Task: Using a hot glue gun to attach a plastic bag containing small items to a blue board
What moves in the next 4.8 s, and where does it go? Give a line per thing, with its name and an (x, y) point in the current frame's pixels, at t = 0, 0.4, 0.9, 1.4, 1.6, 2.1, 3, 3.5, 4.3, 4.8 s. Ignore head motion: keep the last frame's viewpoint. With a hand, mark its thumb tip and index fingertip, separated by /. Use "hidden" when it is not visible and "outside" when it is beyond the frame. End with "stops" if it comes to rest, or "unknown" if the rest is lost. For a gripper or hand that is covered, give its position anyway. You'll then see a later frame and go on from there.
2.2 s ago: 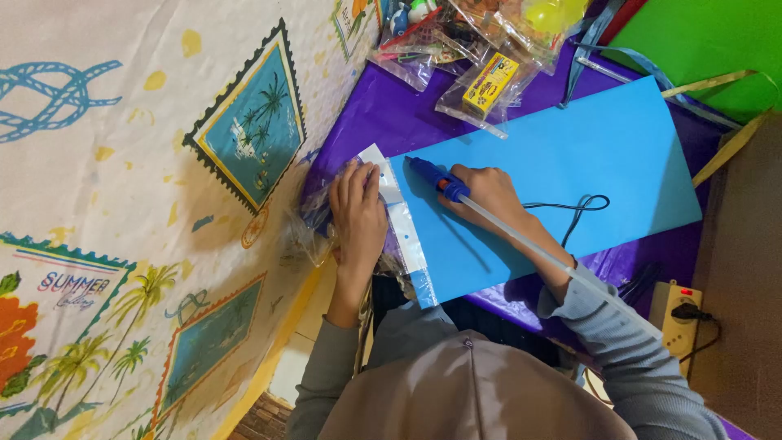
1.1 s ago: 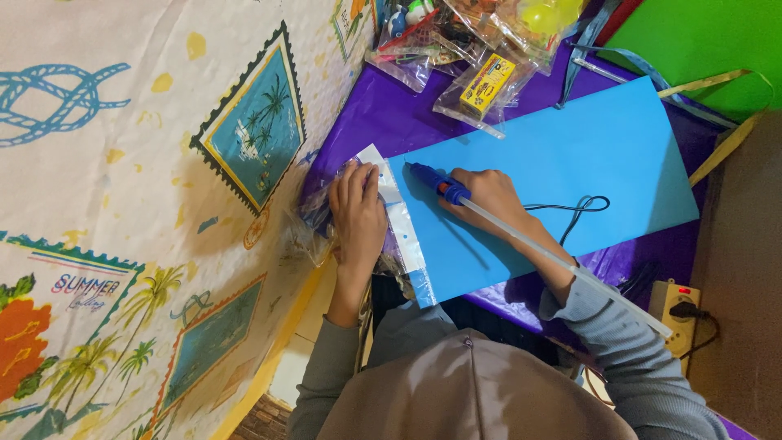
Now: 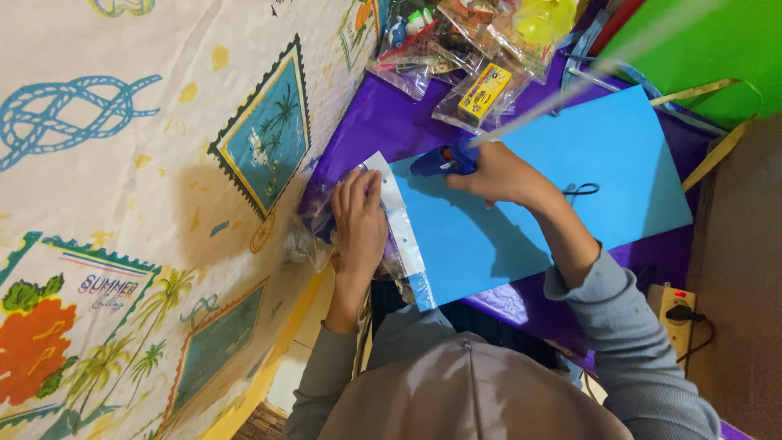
blue hot glue gun: (448, 160) (476, 163) (479, 169) (482, 167) (481, 167) (434, 158) (427, 149) (473, 162) (472, 171) (477, 173)
clear toy bag with white header: (340, 210) (355, 205) (363, 203) (363, 204) (363, 204) (362, 206) (359, 204) (364, 207) stops
left hand: (378, 195)/(379, 174) (393, 198)/(401, 175) (402, 200)/(410, 177) (405, 201)/(410, 181) (407, 201)/(411, 182) (412, 218)/(412, 185) (407, 191)/(410, 176) (411, 190)/(421, 169) (418, 190)/(421, 173) (432, 192)/(426, 175)
right hand: (440, 182)/(460, 185) (451, 175)/(457, 182) (456, 180)/(463, 187) (456, 176)/(463, 179) (456, 176)/(462, 181) (424, 173)/(428, 166) (401, 162)/(416, 158) (451, 163)/(460, 177) (451, 176)/(461, 192) (455, 173)/(461, 185)

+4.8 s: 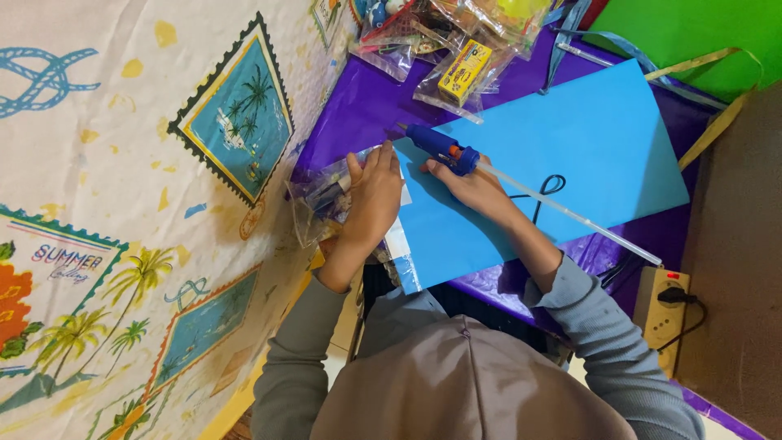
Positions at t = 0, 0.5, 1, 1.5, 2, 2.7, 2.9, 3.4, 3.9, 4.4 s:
blue hot glue gun: (445, 149) (446, 150) (446, 152) (461, 175) (469, 181) (454, 188) (441, 186) (432, 182) stops
left hand: (405, 171)/(399, 155) (396, 183)/(393, 153) (413, 201)/(393, 159) (402, 205)/(395, 166) (402, 190)/(396, 164) (400, 156)/(394, 156) (397, 151)/(390, 152) (393, 152)/(384, 163) stops
right hand: (421, 150)/(432, 163) (415, 159)/(436, 159) (423, 158)/(432, 167) (445, 190)/(456, 197) (457, 197)/(467, 205) (447, 204)/(457, 206) (437, 200)/(451, 202) (429, 195)/(442, 196) (426, 199)/(444, 201) (425, 200)/(446, 203)

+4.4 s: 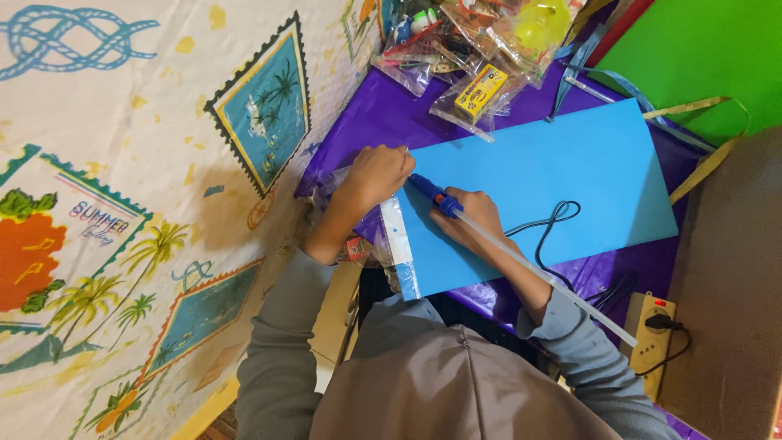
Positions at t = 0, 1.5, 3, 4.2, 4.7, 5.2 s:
blue hot glue gun: (436, 196) (436, 200) (439, 193) (474, 208) (483, 213) (490, 200)
left hand: (404, 160)/(398, 167) (402, 163)/(399, 165) (403, 166)/(399, 161) (420, 203)/(410, 169) (410, 209)/(404, 182) (408, 206)/(404, 181)
right hand: (431, 210)/(451, 215) (430, 212)/(455, 224) (434, 208)/(461, 219) (472, 227)/(476, 242) (481, 236)/(483, 252) (461, 208)/(468, 215)

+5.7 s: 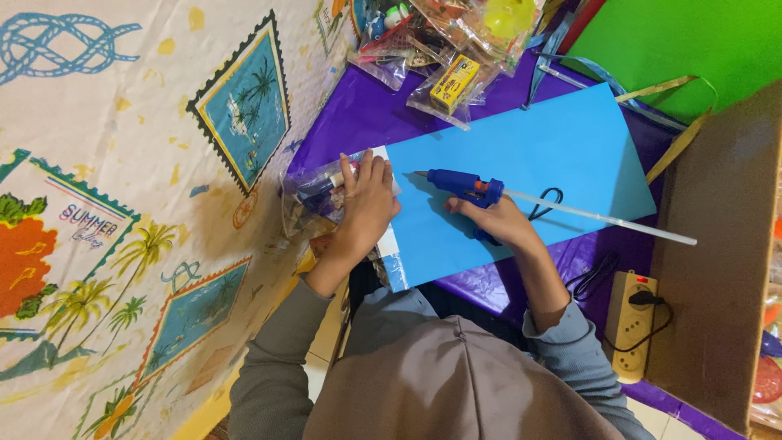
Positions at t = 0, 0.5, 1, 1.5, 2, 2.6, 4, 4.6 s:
blue hot glue gun: (467, 187) (467, 188) (458, 196) (439, 197) (431, 192) stops
left hand: (394, 200)/(386, 167) (386, 196)/(387, 174) (390, 191)/(391, 178) (393, 183)/(393, 175) (395, 172)/(393, 163) (397, 178)/(395, 172) stops
right hand: (446, 200)/(451, 206) (446, 200)/(450, 205) (440, 211)/(448, 211) (432, 209)/(443, 215) (424, 201)/(441, 209) stops

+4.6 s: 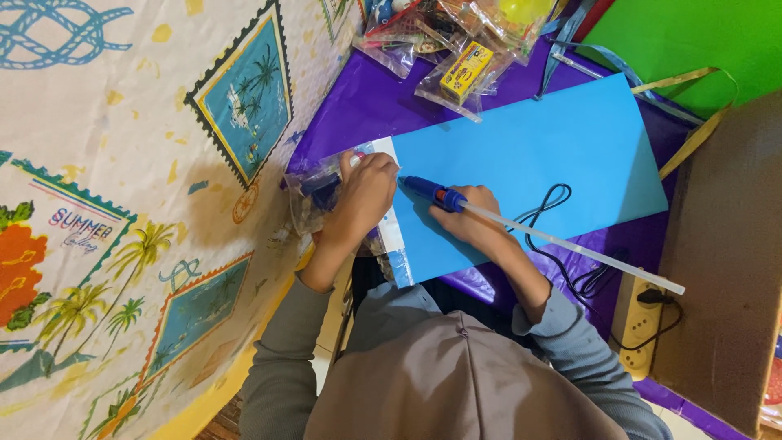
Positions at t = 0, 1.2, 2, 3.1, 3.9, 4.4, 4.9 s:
blue hot glue gun: (437, 194) (496, 160) (496, 172) (493, 197) (453, 212) (441, 204) (438, 203)
left hand: (398, 177)/(400, 174) (391, 185)/(399, 176) (388, 199)/(400, 184) (402, 203)/(402, 184) (397, 186)/(398, 183) stops
right hand: (431, 204)/(454, 217) (496, 200)/(475, 183) (481, 195)/(473, 193) (466, 209)/(468, 219) (442, 232)/(451, 227) (439, 220)/(446, 215) (436, 219)/(445, 212)

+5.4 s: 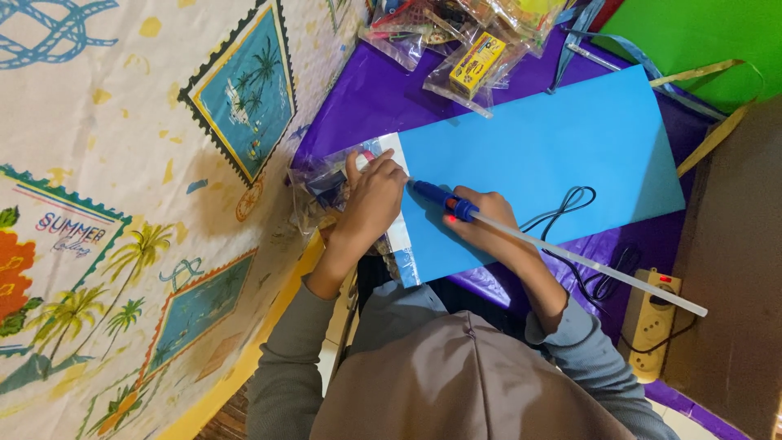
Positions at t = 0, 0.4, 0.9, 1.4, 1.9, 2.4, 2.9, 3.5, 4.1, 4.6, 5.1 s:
blue hot glue gun: (447, 200) (447, 200) (445, 200) (446, 203) (446, 204) (447, 205) (447, 204) (454, 197) (476, 202) (473, 206) (469, 210)
left hand: (407, 180)/(406, 176) (407, 178)/(404, 178) (406, 178)/(405, 178) (407, 179)/(404, 180) (405, 178)/(405, 178) (408, 181)/(406, 174) (410, 183)/(408, 180) (404, 192)/(405, 181) (421, 206)/(410, 179) (418, 212)/(410, 186) (408, 199)/(404, 190)
right hand: (445, 218)/(456, 212) (445, 213)/(459, 211) (444, 215)/(460, 214) (446, 218)/(460, 215) (446, 220)/(460, 216) (449, 223)/(457, 211) (445, 223)/(455, 211) (448, 220)/(468, 211) (470, 221)/(477, 216) (468, 225)/(476, 218) (460, 228)/(467, 217)

